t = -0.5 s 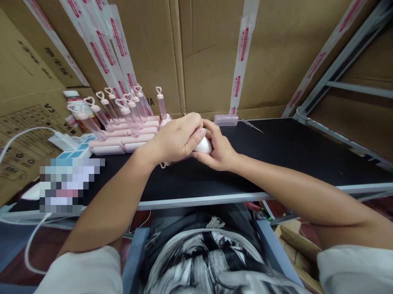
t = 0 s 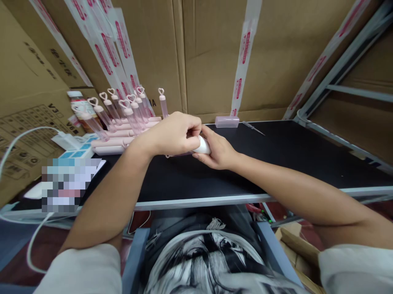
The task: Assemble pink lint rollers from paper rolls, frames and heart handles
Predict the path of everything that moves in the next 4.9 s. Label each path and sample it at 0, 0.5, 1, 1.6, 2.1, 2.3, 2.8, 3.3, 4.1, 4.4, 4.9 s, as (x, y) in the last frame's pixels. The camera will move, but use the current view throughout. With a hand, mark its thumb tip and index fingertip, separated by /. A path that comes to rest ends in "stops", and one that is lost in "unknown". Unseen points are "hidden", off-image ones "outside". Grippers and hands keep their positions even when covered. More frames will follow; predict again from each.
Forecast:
white paper roll: (202, 145) (213, 129) (217, 128) (210, 137) (208, 142) (208, 142) (207, 144) (207, 140) (200, 128) (199, 128) (195, 121)
pink roller frame with heart handle: (172, 155) (198, 141) (202, 152) (186, 160) stops
left hand: (193, 142)/(191, 142) (206, 125)/(205, 122) (215, 162)/(207, 139) (203, 140)/(202, 133) (199, 143)/(203, 137) (198, 145)/(202, 140) (196, 147)/(200, 142) (194, 141)/(201, 136) (191, 119)/(190, 117) (193, 119)/(190, 118) (187, 113)/(183, 113)
right hand: (194, 157)/(194, 125) (205, 139)/(208, 118) (212, 126)/(213, 114) (204, 149)/(200, 125) (203, 153)/(197, 138) (202, 153)/(197, 138) (201, 153)/(196, 140) (200, 148)/(198, 136) (213, 135)/(204, 128) (212, 134)/(205, 127) (213, 129)/(210, 122)

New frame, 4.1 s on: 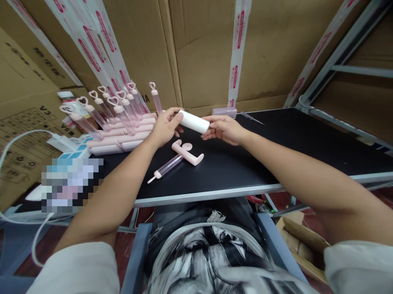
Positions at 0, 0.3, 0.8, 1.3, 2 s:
white paper roll: (194, 123) (194, 122) (189, 115) (184, 110) (184, 109)
round pink end cap: (187, 146) (187, 146) (187, 146) (187, 146) (201, 136)
round pink end cap: hidden hidden (208, 121) (200, 143) hidden
left hand: (185, 114)/(184, 112) (186, 113)/(184, 112) (180, 107)/(176, 107) (172, 102)/(170, 104) (172, 102)/(170, 103)
right hand: (208, 129)/(199, 122) (207, 128)/(199, 121) (208, 123)/(204, 116) (197, 140)/(194, 140) (206, 141)/(199, 141)

